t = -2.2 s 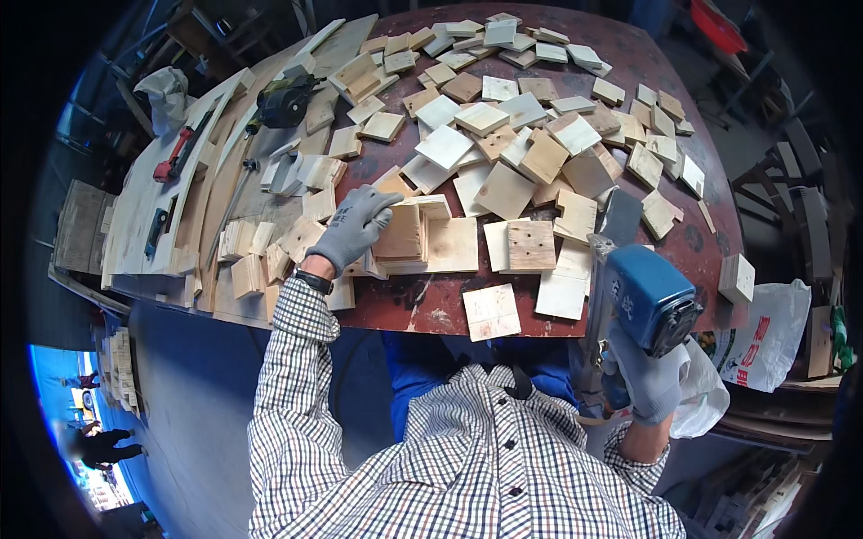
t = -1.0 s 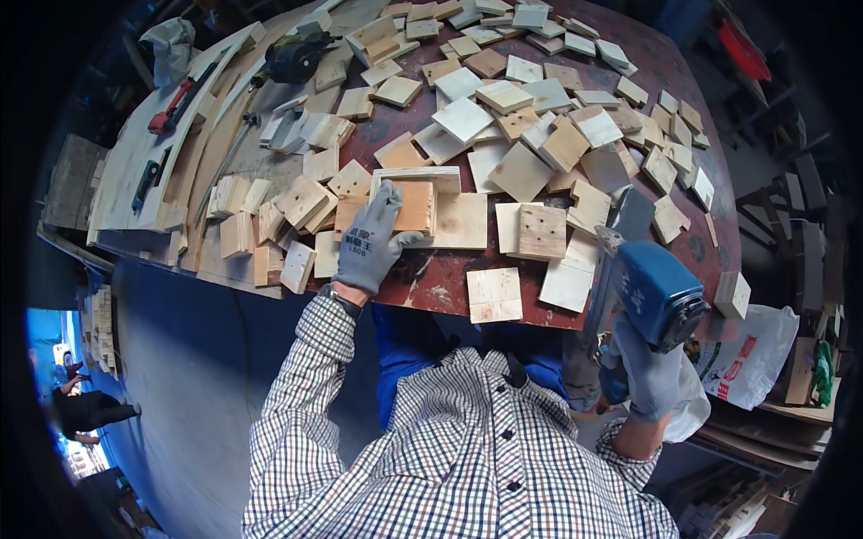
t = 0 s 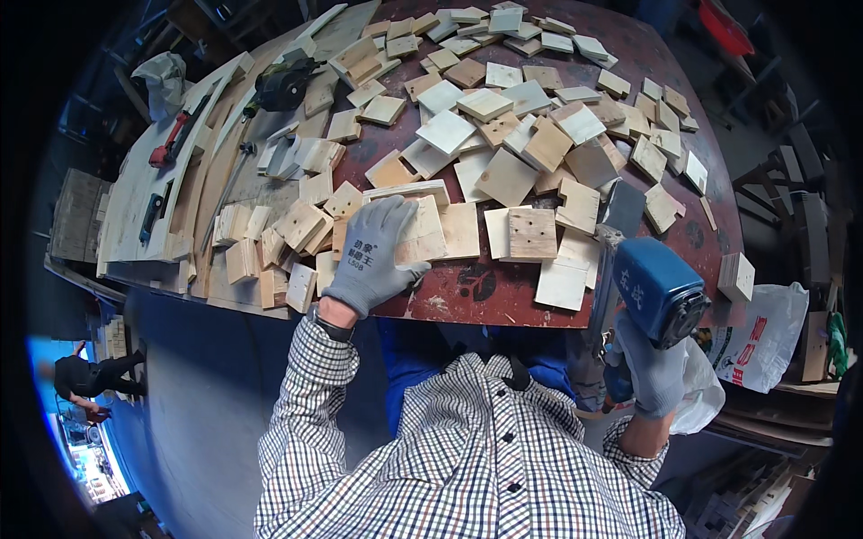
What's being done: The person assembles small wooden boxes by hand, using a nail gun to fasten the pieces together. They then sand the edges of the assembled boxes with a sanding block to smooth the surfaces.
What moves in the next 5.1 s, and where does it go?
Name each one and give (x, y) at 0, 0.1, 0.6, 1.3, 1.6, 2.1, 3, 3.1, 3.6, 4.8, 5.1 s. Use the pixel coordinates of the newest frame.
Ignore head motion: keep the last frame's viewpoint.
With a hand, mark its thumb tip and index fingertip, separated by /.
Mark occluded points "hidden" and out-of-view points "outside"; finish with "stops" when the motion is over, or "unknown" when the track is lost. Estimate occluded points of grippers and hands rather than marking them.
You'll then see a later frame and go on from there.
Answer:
blue pneumatic nail gun: (651, 292) (651, 291) (645, 289) (632, 283) (635, 286) (635, 287) (626, 296) (628, 296) (633, 285) (566, 237) (460, 180)
pale wooden square with red marks: (418, 230) (406, 221) (406, 218) (406, 216) (398, 215) (406, 215) (396, 204) (389, 195) (492, 300) (494, 292) (494, 292)
stack of wooden squares with an orange-brown piece: (401, 235) (401, 235) (401, 235) (401, 235) (401, 235) (401, 235) (401, 235) (401, 235) (401, 235) (394, 220) (389, 218)
left hand: (426, 270)/(419, 206) (407, 255)/(403, 198) (408, 251)/(394, 192) (406, 255)/(388, 180) (351, 214)/(341, 166) (412, 244)/(399, 184) (391, 231)/(385, 186) (382, 220)/(377, 181) (476, 324)/(491, 291) (426, 249)/(389, 209) (422, 250)/(389, 207)
right hand: (617, 321)/(624, 305) (616, 321)/(623, 305) (612, 318)/(618, 305) (600, 316)/(607, 300) (604, 318)/(609, 309) (601, 320)/(607, 308) (588, 327)/(596, 309) (591, 327)/(600, 307) (600, 316)/(604, 298) (541, 279)/(545, 261) (452, 220)/(459, 210)

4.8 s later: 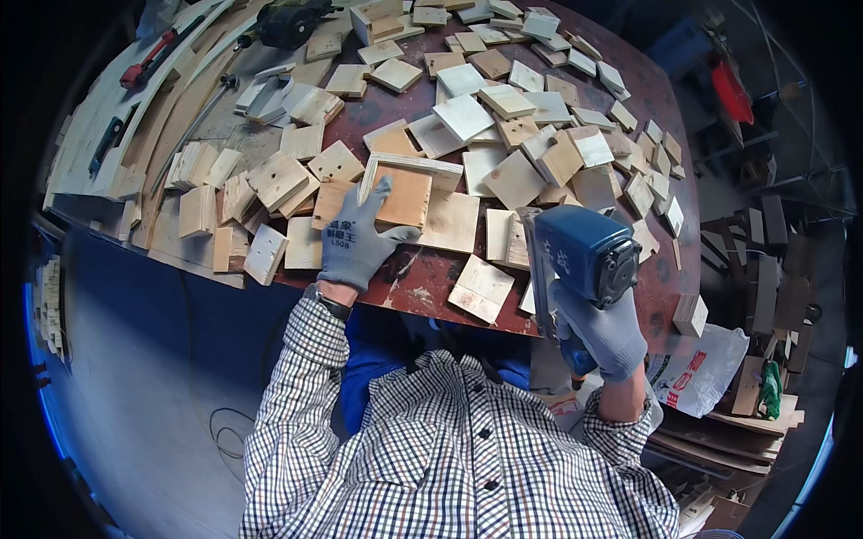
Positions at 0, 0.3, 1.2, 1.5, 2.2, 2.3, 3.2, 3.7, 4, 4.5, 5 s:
blue pneumatic nail gun: (583, 259) (501, 179) (526, 171) (547, 177) (442, 163) (440, 157) (437, 155) (436, 160) (471, 189) (470, 202) (468, 208)
left hand: (416, 233)/(384, 182) (412, 234)/(387, 181) (411, 234)/(379, 188) (404, 238)/(357, 184) (417, 248)/(363, 189) (419, 248)/(365, 189) (423, 245)/(371, 186) (422, 244)/(372, 185) (416, 235)/(390, 187) (410, 235)/(393, 192) (406, 227)/(387, 188)
right hand: (553, 293)/(554, 275) (487, 219)/(487, 208) (509, 206)/(510, 219) (537, 212)/(530, 227) (438, 200)/(437, 198) (436, 194)/(431, 182) (434, 191)/(432, 177) (431, 194)/(430, 188) (463, 227)/(459, 209) (463, 244)/(456, 223) (462, 249)/(464, 243)

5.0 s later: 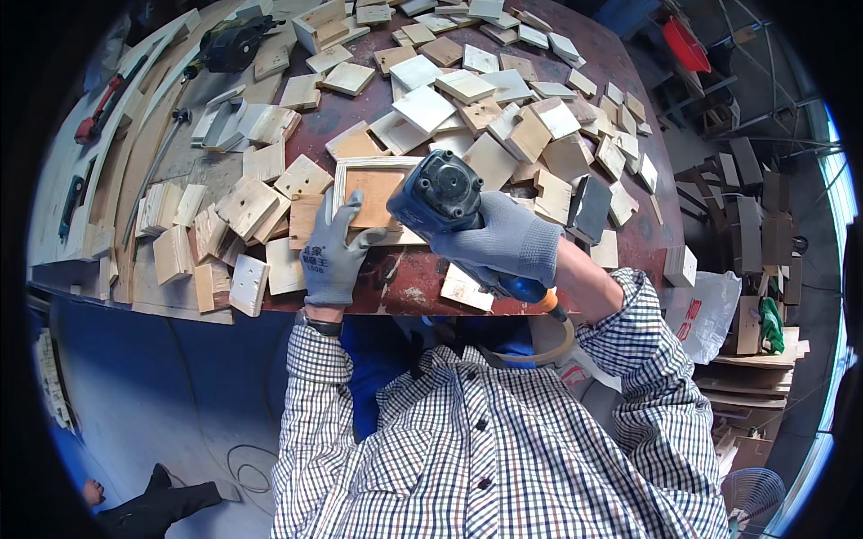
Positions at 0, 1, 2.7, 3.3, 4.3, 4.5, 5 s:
blue pneumatic nail gun: (440, 202) (620, 290) (590, 269) (589, 276) stops
pale wooden square with red marks: (467, 287) (402, 252) (383, 218) (388, 219) (379, 219) stops
stack of wooden squares with an orange-brown piece: (372, 198) (383, 213) stops
left hand: (380, 232)/(354, 196) (396, 289)/(394, 228) (403, 247)/(346, 179) (396, 233)/(361, 171) (385, 249)/(359, 190) (381, 251)/(358, 190) (378, 259)/(361, 191)
right hand: (441, 245)/(441, 238) (597, 311)/(597, 303) (568, 302)/(568, 289) (565, 309)/(564, 298) stops

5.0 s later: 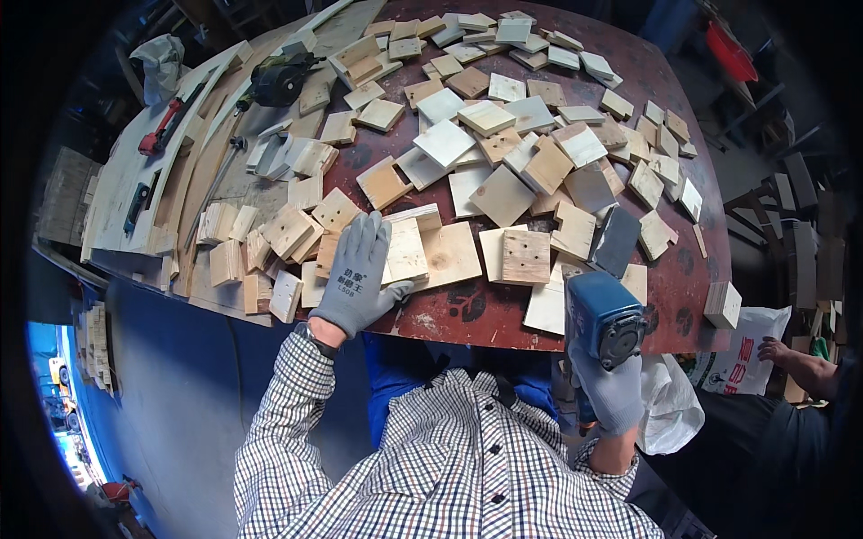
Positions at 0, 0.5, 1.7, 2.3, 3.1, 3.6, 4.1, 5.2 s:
pale wooden square with red marks: (402, 251) (354, 245) (315, 269) (398, 266) (402, 257) (402, 255) (402, 255) (381, 245)
left hand: (402, 283)/(386, 221) (336, 263)/(340, 246) (331, 285)/(329, 310) (438, 269)/(429, 284) (446, 267)/(445, 253) (444, 270)/(449, 255) (474, 330)/(466, 306) (381, 287)/(359, 217)

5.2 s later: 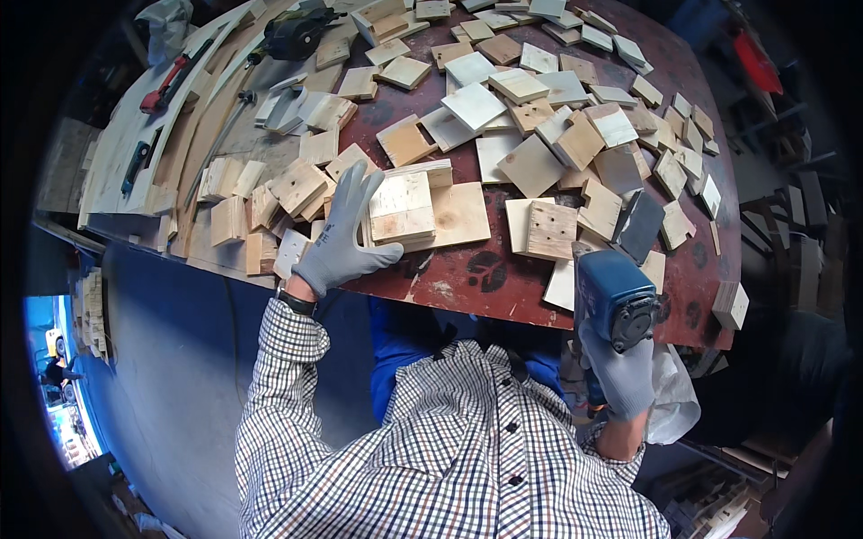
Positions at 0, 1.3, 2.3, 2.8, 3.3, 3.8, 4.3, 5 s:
blue pneumatic nail gun: (615, 299) (610, 292) (599, 295) (590, 286) (602, 284) (570, 283) (472, 185) (453, 165)
left hand: (398, 251)/(379, 175) (391, 196)/(403, 166) (415, 244)/(389, 190) (402, 250)/(384, 184) (409, 248)/(376, 185) (393, 249)/(373, 184) (411, 254)/(388, 189) (413, 240)/(391, 184)
right hand: (582, 328)/(587, 318) (581, 327)/(586, 311) (569, 327)/(576, 312) (560, 322)/(571, 307) (573, 313)/(578, 303) (549, 315)/(568, 285) (466, 226)/(470, 229) (451, 204)/(454, 197)

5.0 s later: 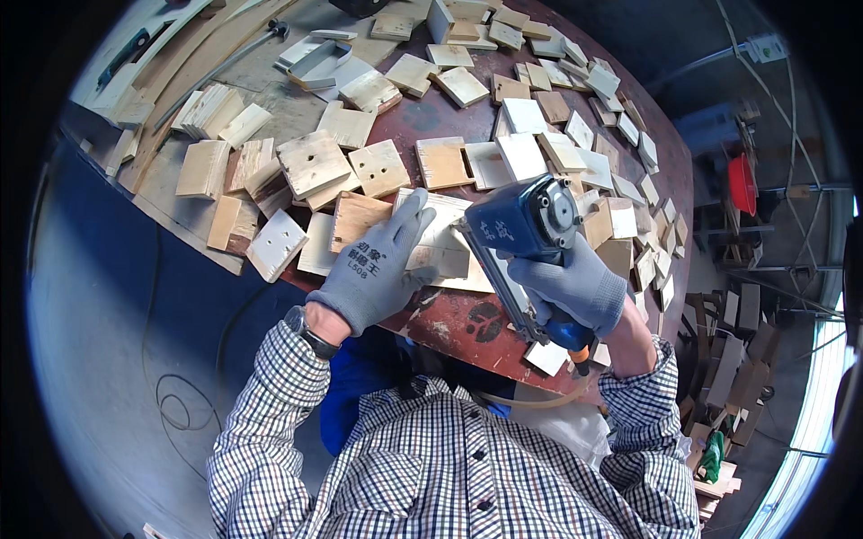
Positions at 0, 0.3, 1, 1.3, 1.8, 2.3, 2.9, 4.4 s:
blue pneumatic nail gun: (523, 229) (519, 225) (526, 223) (510, 241) (483, 257) (508, 271) (657, 316) (679, 383)
pale wooden square with red marks: (440, 240) (436, 240) (435, 240) (431, 233) (423, 232) (420, 224) (427, 227) hidden
left hand: (428, 272)/(427, 206) (435, 273)/(415, 194) (430, 276)/(415, 195) (426, 270)/(418, 192) (429, 273)/(420, 191) (431, 258)/(429, 211) (420, 263)/(434, 188) (461, 357)/(413, 281)
right hand: (515, 270)/(506, 256) (514, 269)/(505, 252) (508, 262)/(499, 245) (498, 284)/(488, 268) (479, 294)/(470, 281) (472, 302)/(466, 291) (631, 320)/(645, 325) (515, 416)/(597, 346)

